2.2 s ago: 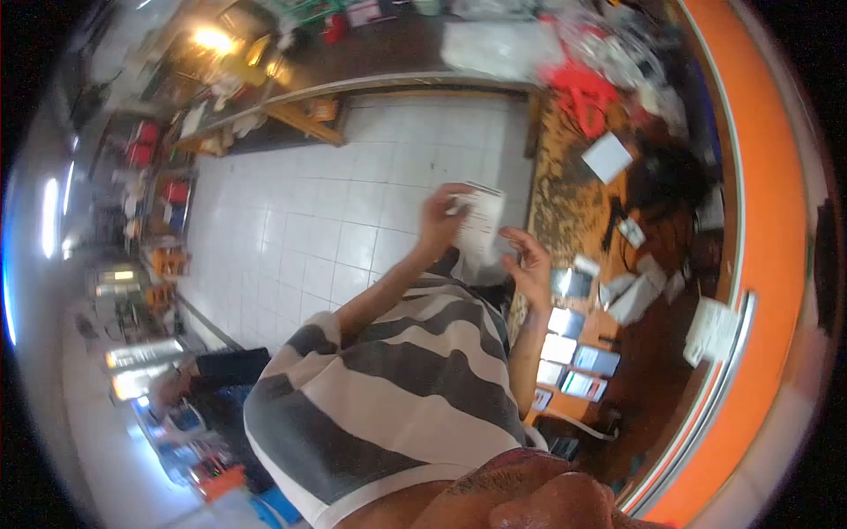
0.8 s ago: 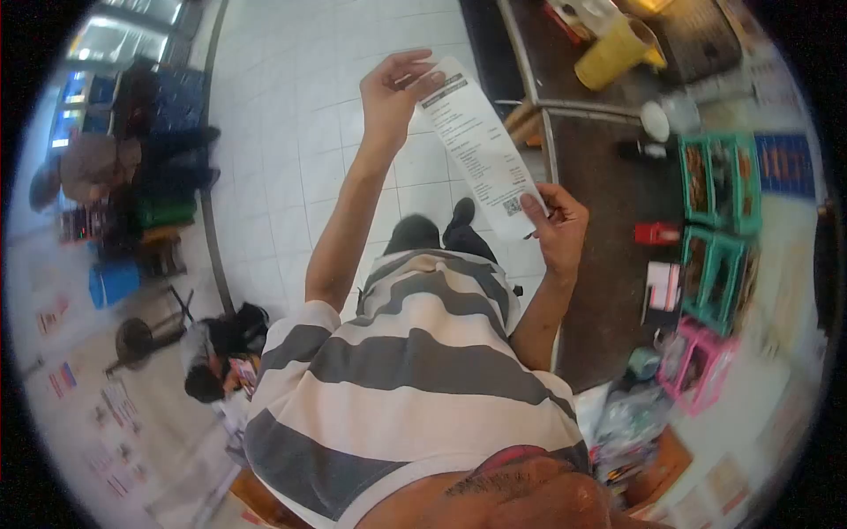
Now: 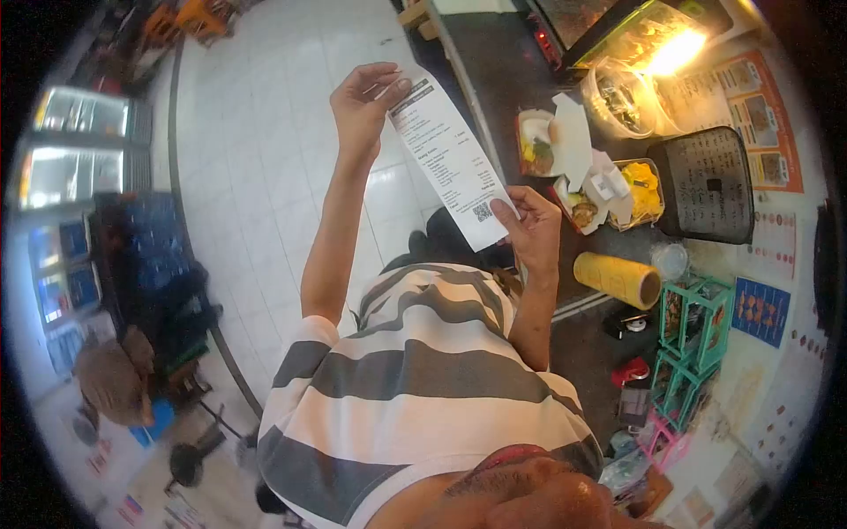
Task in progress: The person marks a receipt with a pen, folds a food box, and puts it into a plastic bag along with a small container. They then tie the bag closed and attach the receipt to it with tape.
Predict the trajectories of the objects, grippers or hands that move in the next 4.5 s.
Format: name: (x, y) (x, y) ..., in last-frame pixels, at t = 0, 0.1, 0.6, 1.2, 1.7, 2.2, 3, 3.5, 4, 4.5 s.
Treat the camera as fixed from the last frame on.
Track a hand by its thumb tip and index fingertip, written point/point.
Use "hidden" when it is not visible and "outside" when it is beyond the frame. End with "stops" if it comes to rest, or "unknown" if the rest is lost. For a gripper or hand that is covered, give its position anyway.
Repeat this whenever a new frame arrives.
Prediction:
long printed receipt with QR code: (447, 159) (463, 140) outside outside outside outside outside outside stops
curled white order receipt: (607, 181) (607, 181) (607, 181) (607, 181) (607, 181) (607, 181) (614, 212) (616, 209) (614, 206) hidden
left hand: (407, 84)/(396, 67) (434, 65)/(425, 50) outside unknown
right hand: (495, 202)/(496, 192) (506, 183)/(506, 175) (529, 12)/(526, 16) outside outside (539, 71)/(540, 74) (615, 226)/(615, 232) (616, 221)/(614, 227) (629, 226)/(633, 236) outside

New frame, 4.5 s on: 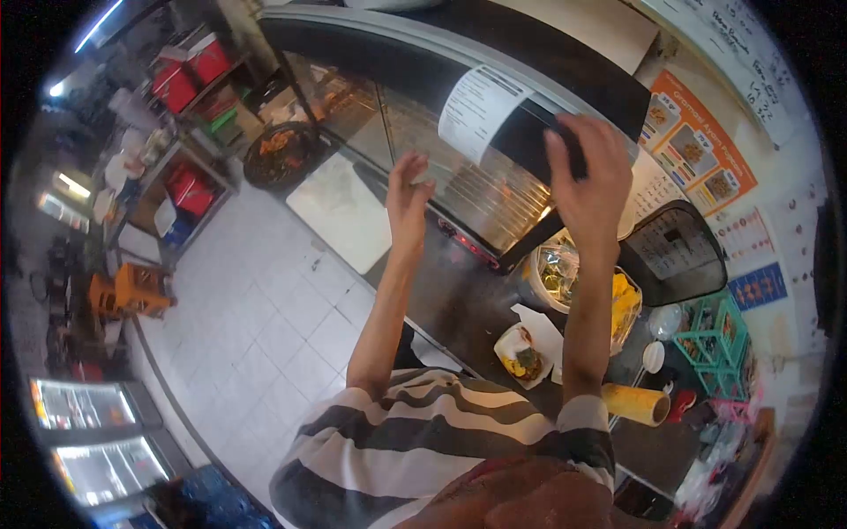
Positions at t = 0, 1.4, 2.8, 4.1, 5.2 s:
curled white order receipt: hidden (587, 304) (638, 379) (645, 437) (642, 436)
left hand: (430, 184)/(416, 155) (426, 202)/(401, 160) (644, 351)/(646, 338) (646, 420)/(644, 412) (626, 443)/(637, 431)
right hand: (561, 136)/(571, 119) (498, 105)/(522, 76) (616, 410)/(618, 402) (633, 442)/(629, 441) (715, 440)/(715, 438)

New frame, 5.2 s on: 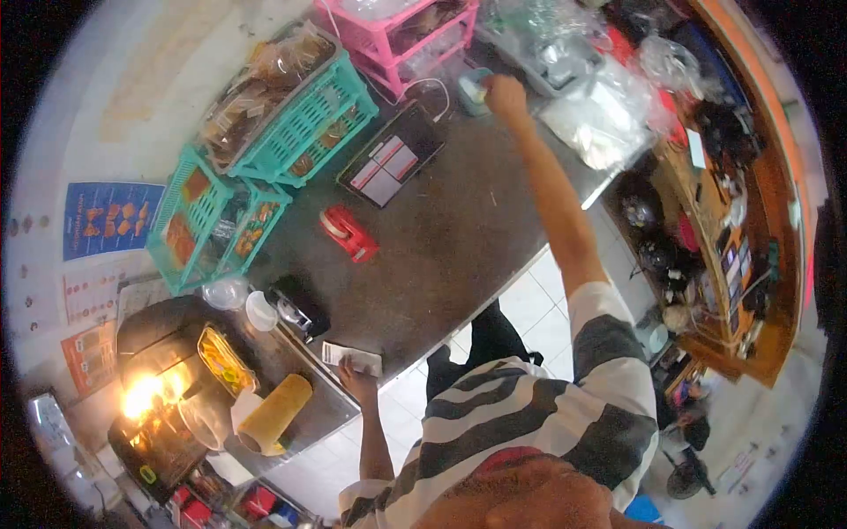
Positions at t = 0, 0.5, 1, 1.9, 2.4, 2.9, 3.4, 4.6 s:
yellow pen: hidden hidden hidden (362, 368) (361, 365) (364, 364) (368, 362) (378, 361)
left hand: (368, 365)/(349, 356) (366, 368)/(346, 357) (365, 370)/(341, 364) (376, 377)/(334, 368) (372, 381)/(332, 371) (374, 384)/(333, 373) (375, 378)/(336, 368) (375, 376)/(335, 366)
right hand: (491, 90)/(488, 89) (481, 85)/(478, 73) (491, 67)/(488, 63) (350, 374)/(349, 372) (349, 375)/(347, 372) (350, 375)/(351, 373) (354, 370)/(355, 367) (365, 372)/(365, 365)

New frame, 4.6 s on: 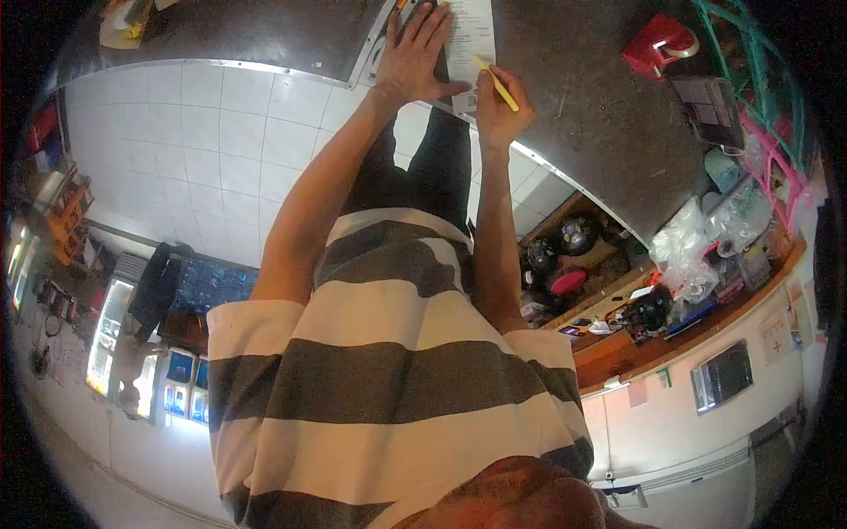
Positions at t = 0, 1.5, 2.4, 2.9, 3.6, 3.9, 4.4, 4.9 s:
yellow pen: (499, 86) (482, 108) (501, 11) stops
red paper food box: outside outside outside outside (201, 19) (166, 44) (178, 40) (190, 42)
left hand: (467, 86)/(449, 12) (466, 91)/(450, 14) (468, 95)/(454, 17) (217, 57)/(212, 44) (154, 32)/(165, 23) (116, 48)/(109, 38) (144, 62)/(142, 56) (162, 57)/(159, 47)
right hand: (483, 75)/(494, 71) (470, 98)/(479, 96) (487, 89)/(496, 75) (291, 64)/(306, 48) (245, 40)/(260, 30) (239, 26)/outside (246, 40)/(243, 18) (243, 48)/(257, 24)

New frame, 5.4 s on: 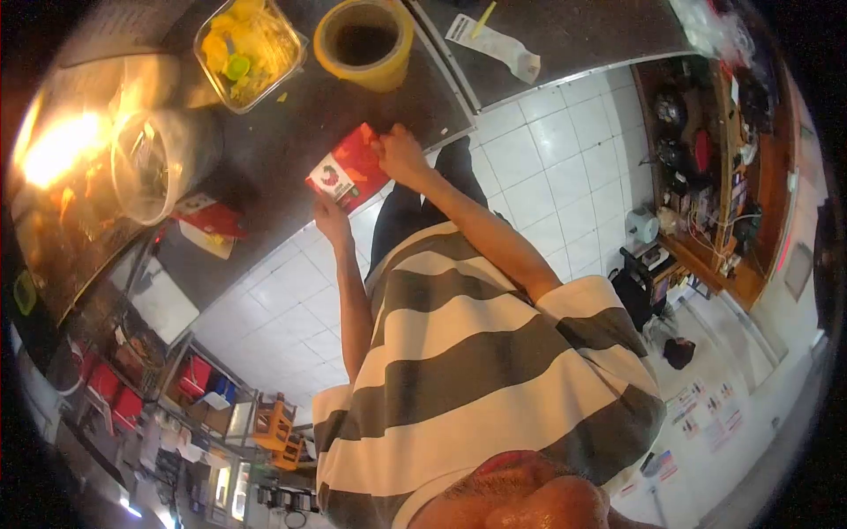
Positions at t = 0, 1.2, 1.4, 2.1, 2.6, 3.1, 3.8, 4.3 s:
red paper food box: (351, 169) (344, 173) (347, 173) (334, 146) (337, 145) (334, 143) (327, 139) (331, 130)
left hand: (324, 194)/(332, 191) (344, 200)/(326, 182) (348, 207)/(331, 186) (351, 173)/(350, 155) (356, 173)/(347, 154) (353, 169)/(349, 151) (343, 163)/(315, 144) (345, 161)/(304, 129)
right hand: (376, 147)/(383, 146) (384, 178)/(357, 172) (389, 177)/(371, 164) outside outside (486, 4)/(494, 7) (362, 150)/(371, 150) (387, 155)/(394, 143)

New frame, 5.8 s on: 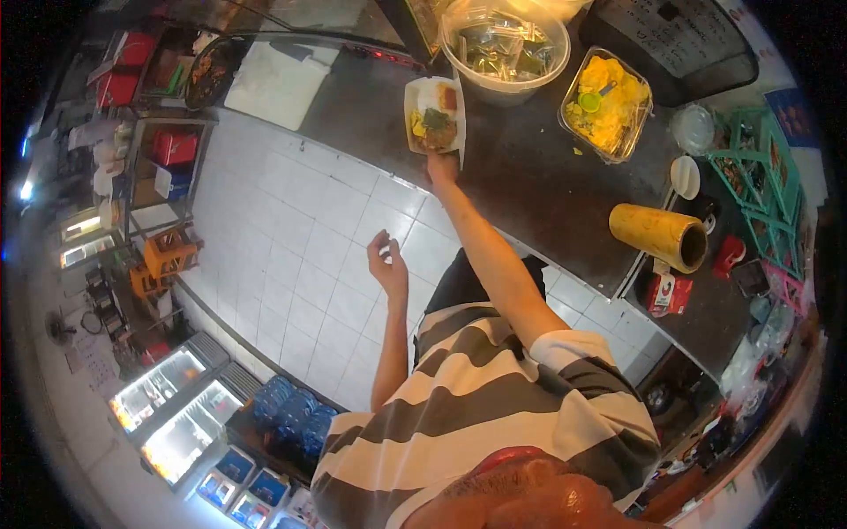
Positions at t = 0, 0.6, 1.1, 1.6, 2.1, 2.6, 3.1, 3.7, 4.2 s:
red paper food box: (434, 116) (521, 210) (523, 214) (529, 218) stops
left hand: (395, 242)/(387, 232) (483, 196)/(485, 194) (480, 202)/(477, 195) (477, 214)/(481, 203) (484, 214)/(482, 203) (495, 206)/(492, 214) (491, 205)/(489, 209) (492, 207)/(490, 209) (497, 206)/(493, 215)
right hand: (425, 146)/(424, 160) (554, 217)/(561, 218) (559, 220)/(563, 218) (570, 235)/(572, 227) (559, 236)/(567, 221) (571, 219)/(567, 220) (561, 218)/(561, 223) (556, 220)/(556, 224) (557, 224)/(568, 217)

